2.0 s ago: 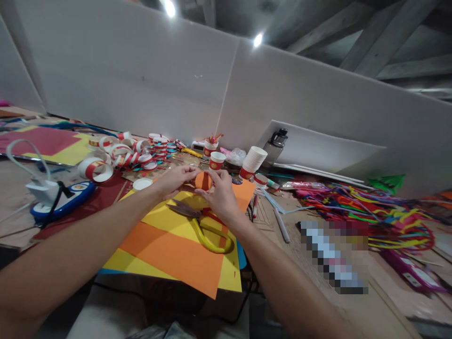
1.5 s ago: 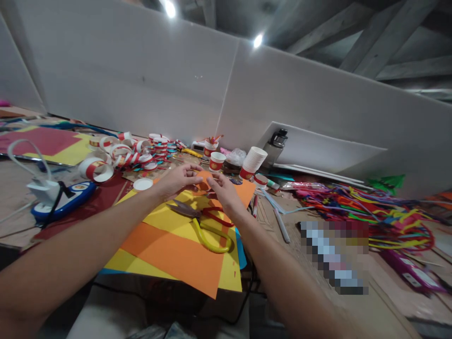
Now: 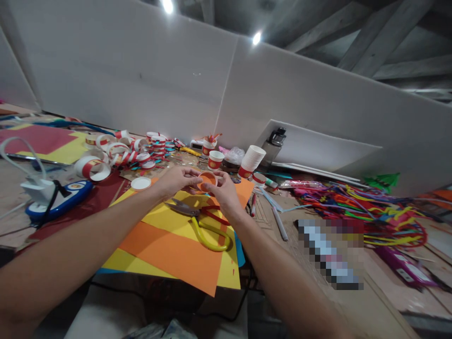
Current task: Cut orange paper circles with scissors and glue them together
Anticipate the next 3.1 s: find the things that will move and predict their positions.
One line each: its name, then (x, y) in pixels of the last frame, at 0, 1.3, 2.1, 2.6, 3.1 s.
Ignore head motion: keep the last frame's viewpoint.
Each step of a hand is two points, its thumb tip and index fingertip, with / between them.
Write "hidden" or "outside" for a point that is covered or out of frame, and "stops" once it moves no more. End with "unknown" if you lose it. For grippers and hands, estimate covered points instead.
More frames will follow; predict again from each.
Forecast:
cut paper cup base: (206, 182) (197, 180) (179, 170) (174, 174) hidden
left hand: (206, 181)/(203, 178) (203, 170)/(201, 173) (187, 166)/(183, 166) (180, 174)/(174, 173) (207, 175)/(203, 176)
right hand: (203, 182)/(213, 174) (210, 181)/(205, 172) (211, 175)/(215, 176) (208, 180)/(211, 181) (208, 174)/(212, 173)

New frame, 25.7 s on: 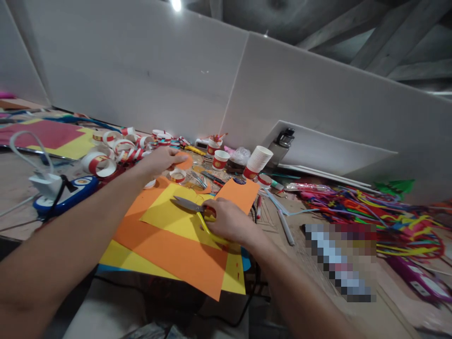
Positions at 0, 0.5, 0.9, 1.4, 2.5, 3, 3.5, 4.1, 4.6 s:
orange paper circle: (183, 161) (204, 183) (207, 180) (204, 186) (210, 179) (208, 178) (210, 182) (211, 182) (207, 178)
cut paper cup base: (178, 175) hidden hidden hidden (210, 181) (207, 180) (210, 184) (211, 183) (206, 178)
left hand: (191, 158)/(183, 162) (209, 179)/(200, 183) (196, 160)/(191, 171) unknown
right hand: (207, 221)/(202, 210) (201, 197)/(209, 170) (202, 190)/(206, 173) (199, 195)/(204, 179) (206, 188)/(211, 170) (209, 182)/(212, 173) (215, 182)/(214, 184) (214, 181)/(214, 183) (222, 171)/(217, 178)

